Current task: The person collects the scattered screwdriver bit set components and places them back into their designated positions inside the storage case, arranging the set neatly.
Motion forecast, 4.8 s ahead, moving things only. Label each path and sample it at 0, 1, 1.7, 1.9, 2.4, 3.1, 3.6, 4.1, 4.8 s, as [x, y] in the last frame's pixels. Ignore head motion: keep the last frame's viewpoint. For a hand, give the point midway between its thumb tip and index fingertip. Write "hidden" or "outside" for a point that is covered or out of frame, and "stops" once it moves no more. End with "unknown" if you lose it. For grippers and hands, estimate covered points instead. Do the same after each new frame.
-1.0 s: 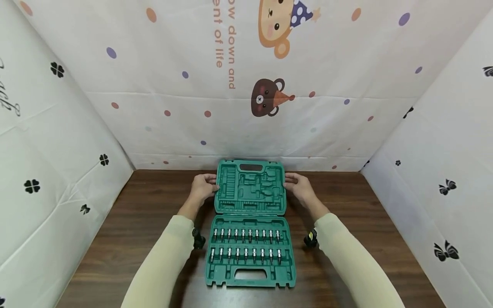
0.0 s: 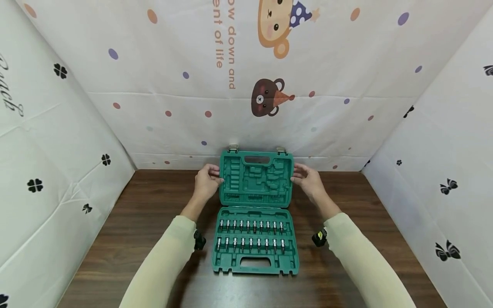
left hand: [221, 175] [222, 175] [222, 180] [221, 182] [220, 191] [218, 201] [217, 206] [219, 215] [221, 219]
right hand: [294, 171] [300, 170] [302, 174] [303, 177] [305, 186] [306, 203] [308, 207] [307, 217] [304, 222]

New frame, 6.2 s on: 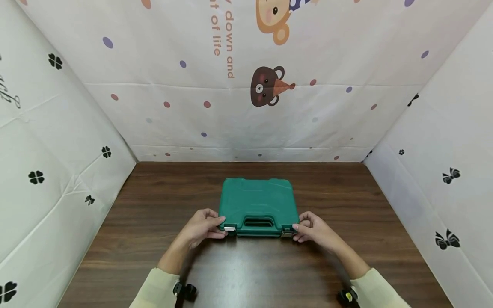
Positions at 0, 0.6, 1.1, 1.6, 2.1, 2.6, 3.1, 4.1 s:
left hand: [223, 221] [223, 224] [224, 226] [224, 227] [224, 226] [231, 222] [235, 226] [234, 226]
right hand: [298, 226] [298, 226] [296, 229] [296, 230] [295, 232] [292, 223] [285, 226] [284, 226]

